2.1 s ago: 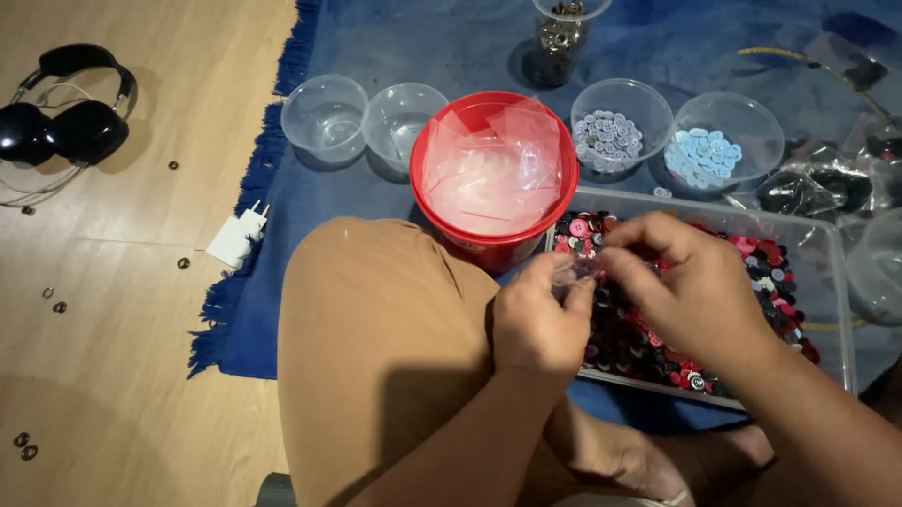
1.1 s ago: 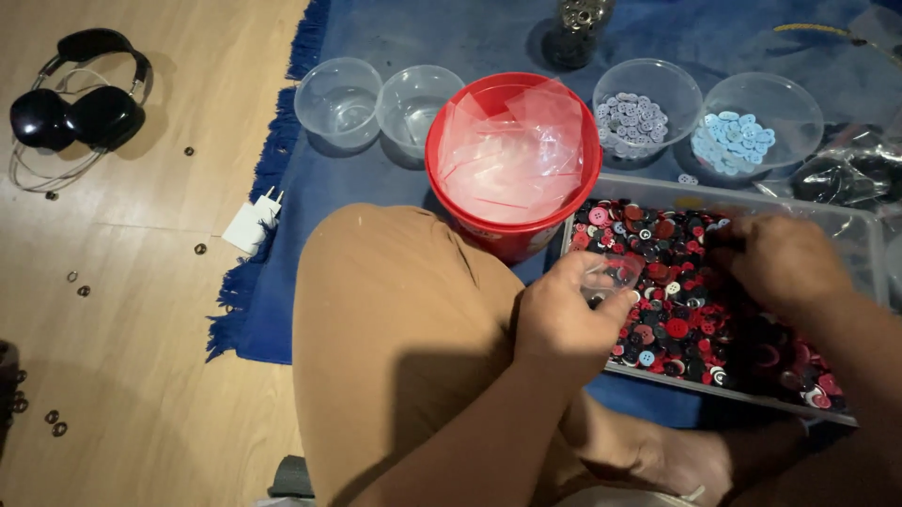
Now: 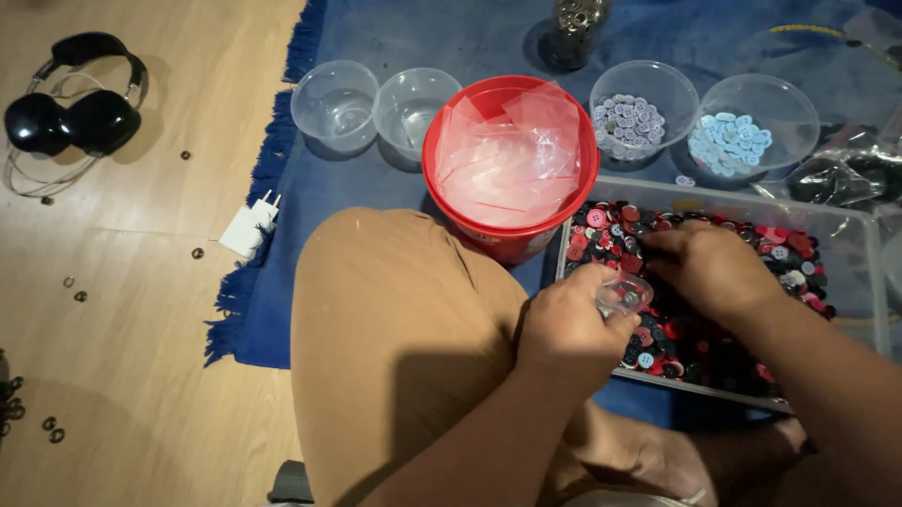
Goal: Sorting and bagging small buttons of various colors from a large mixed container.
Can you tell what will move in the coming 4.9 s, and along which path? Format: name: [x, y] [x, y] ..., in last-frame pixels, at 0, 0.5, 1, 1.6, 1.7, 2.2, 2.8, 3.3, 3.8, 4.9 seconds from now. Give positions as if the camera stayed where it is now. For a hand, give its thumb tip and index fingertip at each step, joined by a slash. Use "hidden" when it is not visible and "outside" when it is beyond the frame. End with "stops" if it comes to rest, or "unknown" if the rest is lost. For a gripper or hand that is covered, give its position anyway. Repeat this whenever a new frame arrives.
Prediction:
small clear zip bag of dark buttons: [623, 294] [630, 303] [586, 263] [572, 265] [574, 266] [595, 279] [619, 301] [626, 308] [632, 306] [621, 302]
left hand: [626, 320]/[613, 278] [632, 327]/[623, 292] [597, 281]/[576, 248] [599, 280]/[576, 255] [598, 280]/[577, 258] [605, 301]/[586, 265] [615, 327]/[610, 290] [623, 334]/[618, 296] [627, 331]/[618, 287] [620, 324]/[608, 284]
right hand: [658, 268]/[651, 242] [682, 278]/[672, 269] [656, 356]/[612, 317] [599, 295]/[574, 256] [616, 314]/[589, 289] [771, 304]/[748, 301] [651, 325]/[646, 314] [676, 308]/[669, 299] [685, 275]/[671, 230] [664, 298]/[664, 293]

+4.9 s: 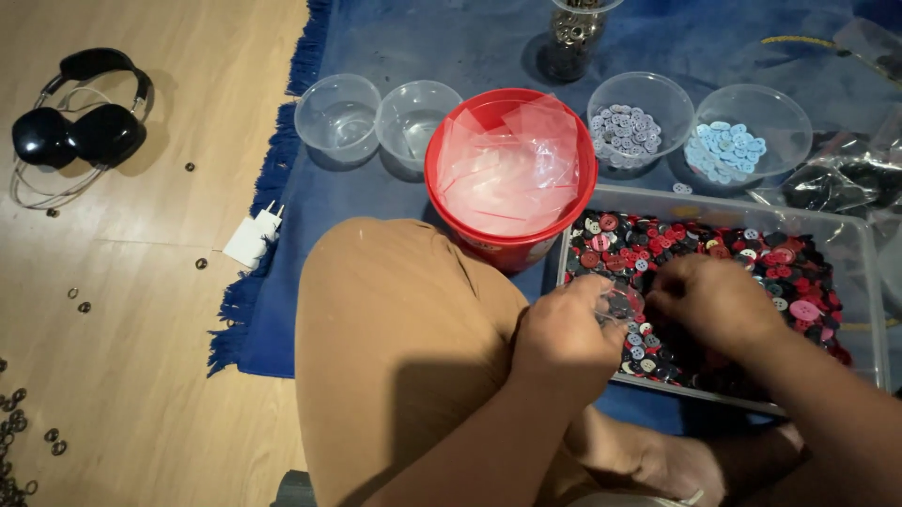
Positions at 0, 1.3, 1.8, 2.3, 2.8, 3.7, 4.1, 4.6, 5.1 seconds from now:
small clear zip bag of dark buttons: [619, 306] [614, 311] [621, 309] [625, 316] [625, 321] [628, 330] stops
left hand: [617, 327]/[606, 288] [621, 333]/[610, 293] [616, 336]/[611, 293] [618, 342]/[616, 304] [622, 349]/[619, 310] [622, 352]/[623, 333] [621, 356]/[621, 331] [621, 357]/[620, 319] [620, 357]/[618, 323]
right hand: [662, 302]/[661, 297] [627, 338]/[600, 312] [727, 334]/[724, 317] [679, 310]/[674, 297] [713, 290]/[713, 271] [731, 323]/[741, 281] [724, 320]/[739, 281] stops

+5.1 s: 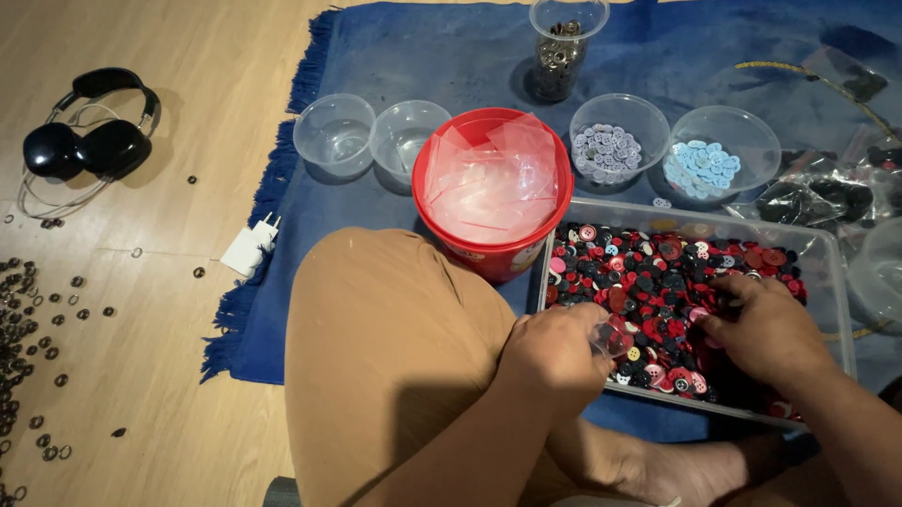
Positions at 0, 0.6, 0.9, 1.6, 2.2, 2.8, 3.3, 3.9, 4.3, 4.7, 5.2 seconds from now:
right hand: [707, 327]/[719, 289] [708, 326]/[720, 289] [708, 326]/[721, 288] [637, 330]/[629, 305] [711, 307]/[718, 266] [667, 360]/[623, 334] [673, 331]/[660, 273] [644, 322]/[654, 277] [627, 353]/[607, 326] [764, 295]/[756, 263] [735, 297]/[717, 283]

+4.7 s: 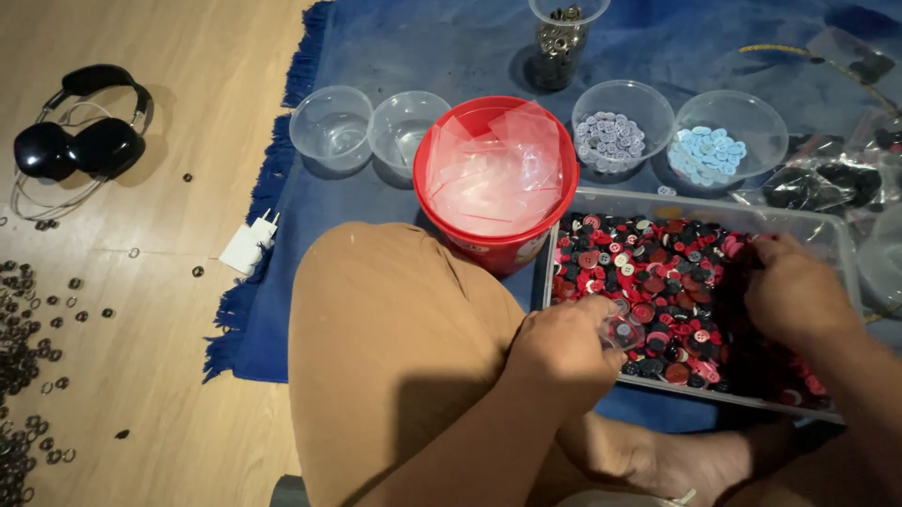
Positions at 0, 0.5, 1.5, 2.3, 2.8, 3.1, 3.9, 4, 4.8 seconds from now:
small clear zip bag of dark buttons: [622, 331] [629, 328] [624, 330] [644, 308] [650, 317] [640, 327] [659, 333] [661, 328] [661, 344]
left hand: [613, 356]/[612, 315] [615, 355]/[614, 314] [617, 353]/[606, 324] [646, 354]/[620, 322] [624, 320]/[625, 314] [618, 327]/[616, 324] [630, 331]/[623, 326] [628, 333]/[629, 318] [628, 348]/[623, 349]
right hand: [770, 281]/[761, 250] [740, 284]/[722, 271] [634, 322]/[624, 313] [677, 316]/[664, 311] [667, 312]/[658, 294] [654, 328]/[653, 326] [665, 329]/[656, 332] [672, 321]/[662, 324] [656, 348]/[654, 360]

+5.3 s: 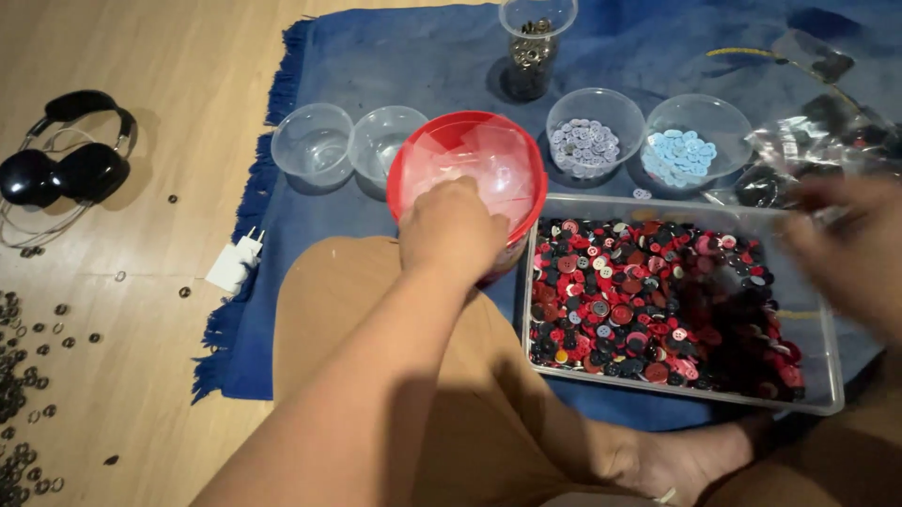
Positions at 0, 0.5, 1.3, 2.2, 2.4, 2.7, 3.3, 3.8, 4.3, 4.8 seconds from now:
small clear zip bag of dark buttons: [829, 217] [800, 109] stops
small clear zip bag: hidden hidden [625, 333] [564, 294] [582, 305] [587, 304] [600, 320] [568, 316] [575, 318] [579, 319]
left hand: [492, 219]/[470, 205] [479, 196]/[477, 200] [609, 342]/[611, 335] [579, 307]/[576, 334] [595, 334]/[584, 324] [576, 330]/[569, 293] [612, 345]/[599, 281] [598, 328]/[570, 293] [590, 342]/[570, 296] [595, 345]/[579, 303]
right hand: [788, 224]/[791, 194] [684, 298]/[675, 280] [636, 301]/[620, 304] [594, 344]/[594, 332] [606, 337]/[599, 320] [613, 328]/[622, 323] [626, 314]/[620, 312] [586, 368]/[584, 341] [664, 301]/[677, 278] [670, 289]/[670, 301]

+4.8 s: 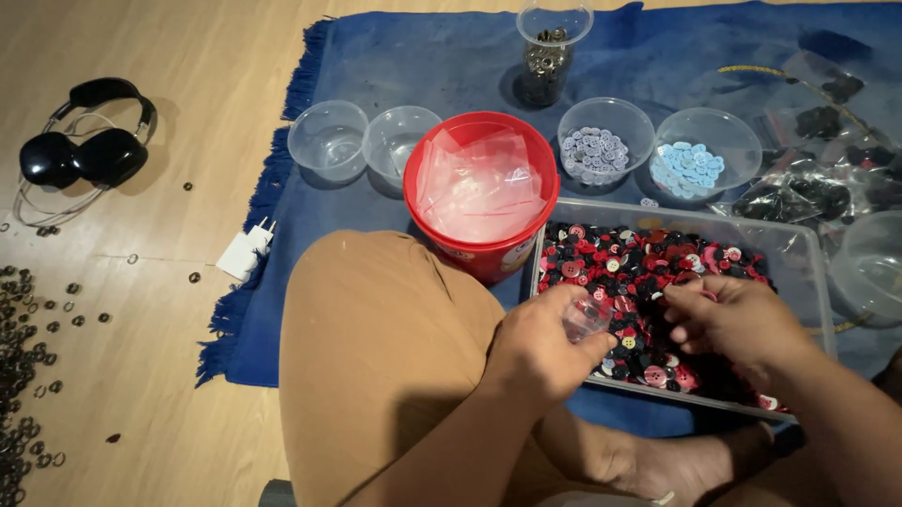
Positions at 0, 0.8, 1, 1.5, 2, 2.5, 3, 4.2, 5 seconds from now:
small clear zip bag: [586, 318] [593, 311] [596, 308] [613, 308] [609, 310] [606, 307] [608, 309] [600, 315] [600, 317]
left hand: [602, 344]/[587, 303] [606, 336]/[594, 283] [607, 334]/[601, 275] [619, 336]/[614, 276] [616, 338]/[610, 281] [618, 335]/[611, 277] [617, 335]/[609, 281] [609, 343]/[599, 289] [607, 343]/[596, 291]
right hand: [676, 294]/[675, 306] [720, 284]/[712, 292] [709, 326]/[694, 294] [681, 328]/[675, 324] [716, 287]/[704, 282] [705, 344]/[705, 342] [732, 308]/[747, 345] [732, 340]/[704, 327] [634, 295]/[622, 283]

